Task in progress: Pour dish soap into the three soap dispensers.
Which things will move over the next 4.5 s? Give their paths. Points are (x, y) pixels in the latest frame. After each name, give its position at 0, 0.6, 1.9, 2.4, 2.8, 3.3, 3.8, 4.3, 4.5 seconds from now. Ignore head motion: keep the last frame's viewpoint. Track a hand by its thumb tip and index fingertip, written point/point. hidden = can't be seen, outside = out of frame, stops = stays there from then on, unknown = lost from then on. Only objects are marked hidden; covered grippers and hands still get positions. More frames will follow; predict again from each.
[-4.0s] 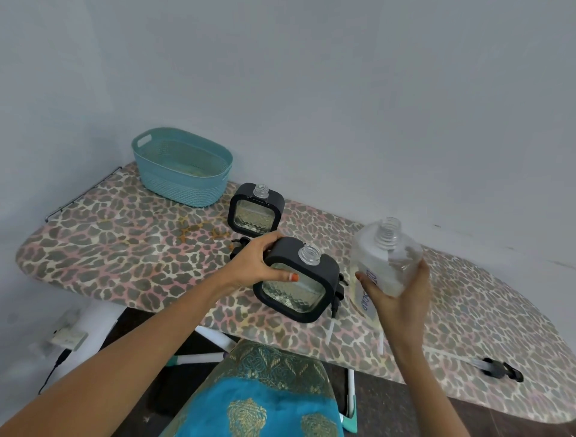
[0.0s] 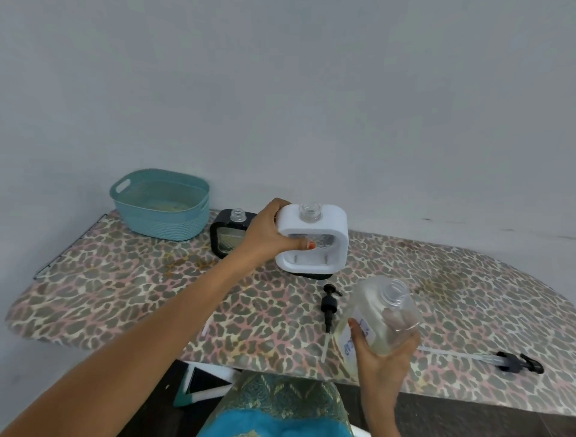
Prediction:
white square soap dispenser: (311, 240) (259, 283) (265, 317) (266, 321) stops
clear dish soap bottle: (376, 326) (377, 314) (352, 267) (361, 267) (365, 267) (368, 264) (370, 261) (373, 259) (375, 258)
left hand: (313, 244)/(296, 214) (259, 283)/(246, 247) (274, 309)/(275, 274) (276, 313)/(276, 280) (276, 315)/(275, 281) (278, 315)/(277, 280) stops
right hand: (349, 317)/(403, 311) (343, 308)/(399, 291) (332, 280)/(346, 238) (344, 289)/(343, 240) (351, 290)/(341, 240) (360, 284)/(340, 240) (358, 282)/(343, 238) (362, 276)/(347, 234) (365, 276)/(349, 233)

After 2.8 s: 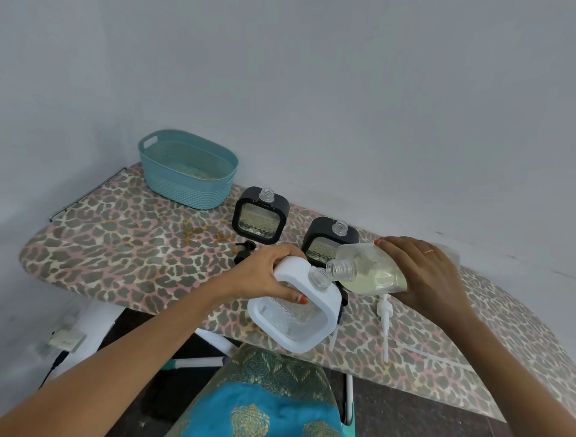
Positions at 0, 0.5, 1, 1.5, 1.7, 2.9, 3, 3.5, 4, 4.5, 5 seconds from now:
clear dish soap bottle: (396, 268) (399, 266) (402, 264) (406, 262) (407, 262) (415, 258) (415, 258) (418, 257) (420, 255) stops
right hand: (375, 288)/(379, 239) (383, 283)/(379, 238) (383, 282)/(382, 237) (387, 277)/(387, 234) (390, 277)/(389, 234) (391, 275)/(396, 231) (393, 274)/(396, 230) (398, 274)/(399, 230) (400, 273)/(400, 228) (405, 272)/(400, 228) (406, 270)/(401, 227)

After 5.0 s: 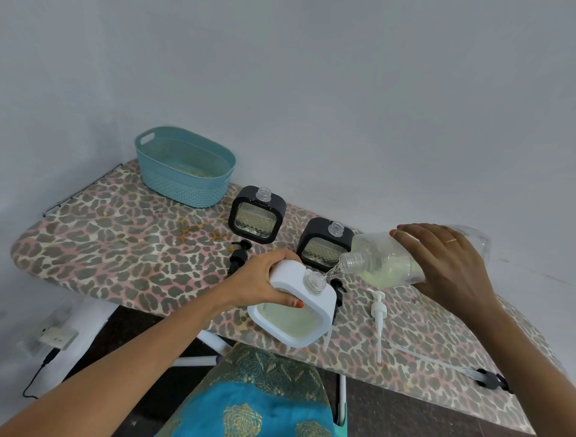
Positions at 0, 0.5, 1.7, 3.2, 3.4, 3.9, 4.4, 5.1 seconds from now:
clear dish soap bottle: (418, 256) (418, 254) (421, 252) (425, 248) (426, 248) (427, 248) (428, 246) (430, 242)
right hand: (400, 271)/(396, 229) (402, 270)/(396, 228) (411, 272)/(398, 225) (413, 267)/(399, 222) (415, 265)/(400, 222) (420, 261)/(400, 223) (420, 265)/(399, 222) (428, 258)/(401, 221)

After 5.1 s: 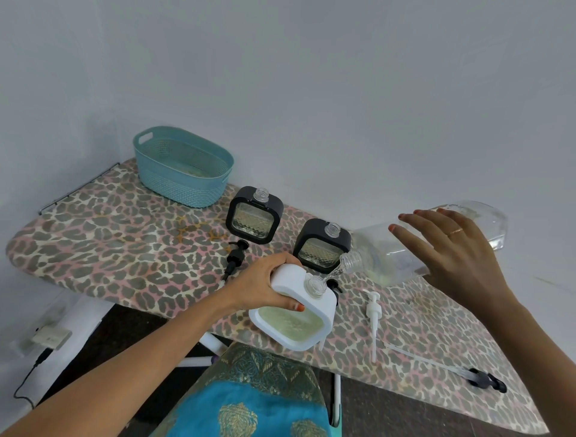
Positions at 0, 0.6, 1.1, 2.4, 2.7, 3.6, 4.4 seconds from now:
white square soap dispenser: (292, 308) (293, 308) (294, 308) (299, 311) (301, 311) (370, 287) (388, 271)
clear dish soap bottle: (425, 243) (424, 237) (424, 234) (422, 223) (419, 231) (457, 292) (493, 317)
left hand: (301, 307)/(303, 271) (303, 306)/(304, 271) (304, 307)/(304, 270) (307, 308)/(310, 270) (309, 307)/(311, 270) (381, 286)/(374, 250) (394, 269)/(387, 247)
right hand: (423, 259)/(396, 222) (423, 246)/(389, 220) (424, 231)/(385, 219) (409, 219)/(370, 224) (419, 225)/(375, 221) (436, 302)/(475, 270) (478, 313)/(517, 301)

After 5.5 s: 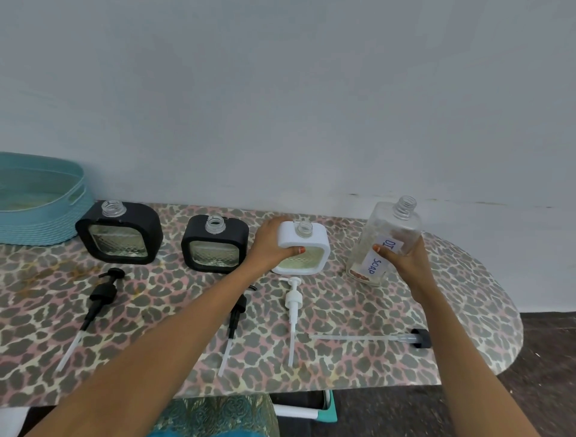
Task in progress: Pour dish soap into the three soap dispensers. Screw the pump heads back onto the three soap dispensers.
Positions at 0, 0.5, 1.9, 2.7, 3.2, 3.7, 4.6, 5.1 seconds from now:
clear dish soap bottle: (384, 242) (375, 251) stops
black pump head: (100, 298) (100, 298) (96, 301) (90, 198) (96, 148) (106, 194) (109, 199) (111, 199)
left hand: (304, 248)/(292, 220) (302, 250)/(291, 206) (106, 222)/(99, 190) (110, 224)/(111, 200) stops
right hand: (374, 247)/(395, 228) (389, 252)/(425, 234) (89, 282)/(112, 292) (78, 179)/(103, 182) (85, 143)/(109, 135) (98, 203)/(115, 190) (93, 207)/(120, 191) (95, 210)/(120, 193)

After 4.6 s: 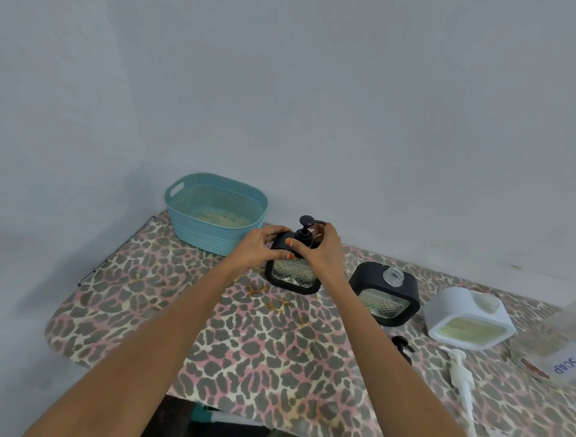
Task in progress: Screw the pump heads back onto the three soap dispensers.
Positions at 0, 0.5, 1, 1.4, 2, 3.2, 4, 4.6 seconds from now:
black pump head: (403, 351) (403, 351) (403, 351) (403, 351) (403, 351) (403, 351) (399, 368) (458, 236)
left hand: (293, 257)/(290, 230) (293, 257)/(291, 230) (293, 256)/(290, 229) (294, 256)/(290, 230) (294, 257)/(291, 230) (364, 277)/(363, 250) (390, 292)/(383, 261) (389, 292)/(384, 262)
right hand: (289, 237)/(308, 226) (288, 239)/(307, 227) (288, 236)/(306, 226) (295, 243)/(299, 228) (288, 236)/(296, 238) (404, 280)/(406, 287) (388, 347)/(411, 371) (450, 228)/(458, 224)

